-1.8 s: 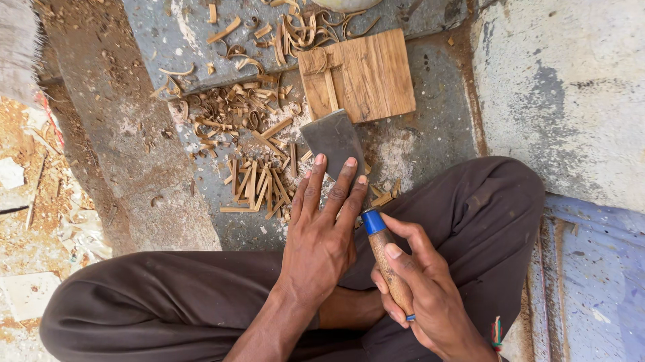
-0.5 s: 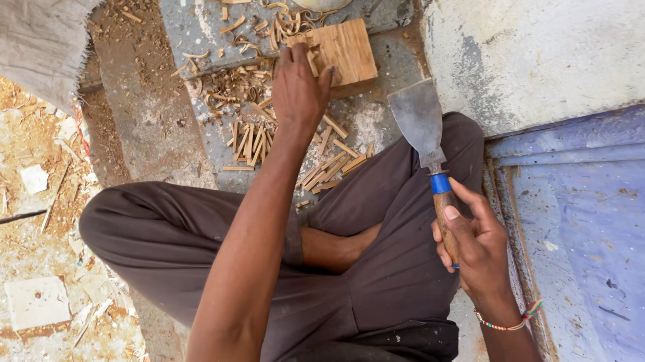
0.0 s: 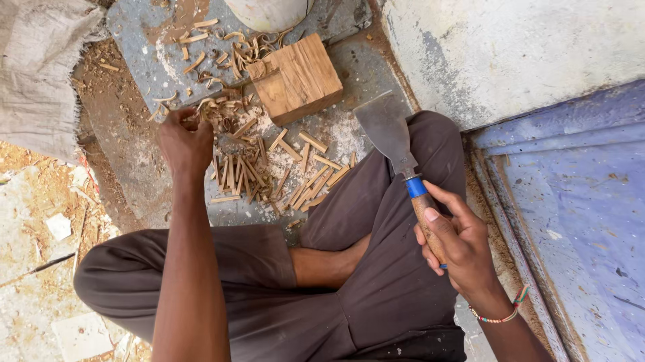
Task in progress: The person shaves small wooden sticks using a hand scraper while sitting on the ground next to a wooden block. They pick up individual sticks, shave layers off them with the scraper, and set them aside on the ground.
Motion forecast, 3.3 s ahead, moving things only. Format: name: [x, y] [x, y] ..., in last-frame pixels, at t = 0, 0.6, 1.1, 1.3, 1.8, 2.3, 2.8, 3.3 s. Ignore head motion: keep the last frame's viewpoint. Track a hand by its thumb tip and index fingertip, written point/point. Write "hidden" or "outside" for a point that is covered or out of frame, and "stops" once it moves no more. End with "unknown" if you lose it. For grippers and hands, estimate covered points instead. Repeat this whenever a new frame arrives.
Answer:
hand scraper with wooden handle and blue collar: [409, 175] [414, 177] [413, 179] [413, 179] [415, 175] [412, 164] [401, 171] [315, 173]
left hand: [201, 126]/[192, 107] [234, 126]/[203, 87] [242, 150]/[263, 120] [247, 148]/[252, 117] [263, 94]/[264, 88] [261, 75]/[262, 76] [246, 88]/[244, 91] [309, 181]/[305, 150]
right hand: [427, 212]/[422, 186] [429, 213]/[424, 186] [429, 212]/[425, 185] [430, 212]/[424, 187] [438, 218]/[433, 195] [413, 178]/[410, 155] [420, 210]/[420, 189] [339, 198]/[331, 178]

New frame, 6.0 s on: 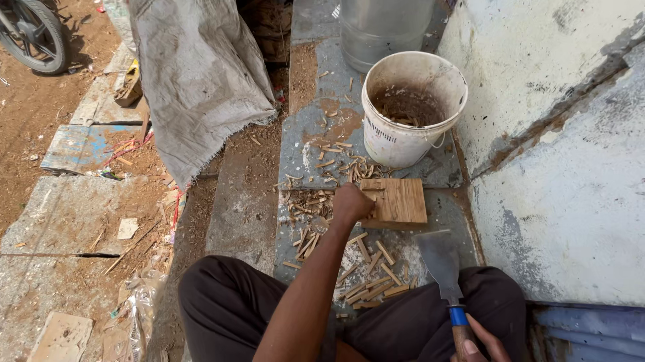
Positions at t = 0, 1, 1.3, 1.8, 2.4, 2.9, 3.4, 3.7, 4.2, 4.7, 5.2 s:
hand scraper with wooden handle and blue collar: [455, 304] [392, 290] [395, 295] [399, 262] [504, 354] [406, 312] [392, 295] [389, 260] [470, 324] outside outside
small flat wooden stick: [379, 210] [379, 210] [379, 210] [378, 213] [377, 214] [380, 219] [380, 219] [380, 217] [379, 215] [373, 229] [359, 264]
left hand: [370, 202]/[359, 202] [384, 295]/[390, 270] [386, 302]/[391, 274] [388, 264]/[393, 241] [372, 218]/[367, 219] [379, 291]/[379, 260] [381, 303]/[391, 283] [382, 270]/[390, 254] [385, 228]/[372, 223] [347, 232]/[344, 233] [357, 273]/[348, 268]
right hand: [468, 330]/[469, 312] [409, 323]/[400, 303] [411, 321]/[399, 306] [414, 287]/[405, 271] outside [424, 346]/[413, 321] [410, 323]/[400, 306] [403, 284]/[395, 271] outside/[483, 342] outside outside

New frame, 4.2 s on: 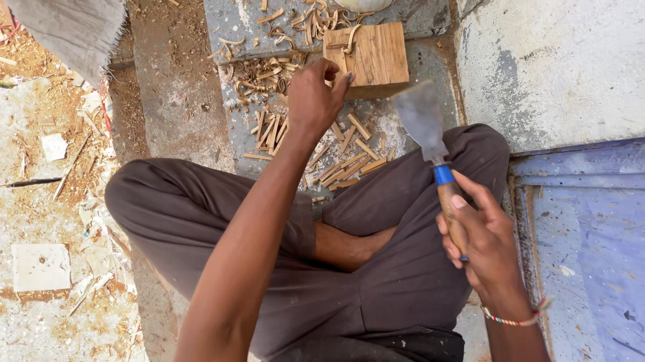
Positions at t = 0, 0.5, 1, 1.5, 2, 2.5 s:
hand scraper with wooden handle and blue collar: [439, 164] [472, 217] [504, 210] [455, 308] [439, 332] [433, 325]
small flat wooden stick: [343, 64] [337, 69] [322, 83] hidden hidden hidden
left hand: [351, 80]/[336, 78] [307, 91]/[303, 92] [320, 98]/[307, 92] [280, 114]/[272, 114] [291, 144]/[286, 135] [284, 137]/[278, 129]
right hand: [455, 201]/[450, 178] [480, 263]/[481, 232] [503, 278]/[504, 220] [434, 330]/[449, 314] [435, 352]/[450, 343] [426, 341]/[441, 332]

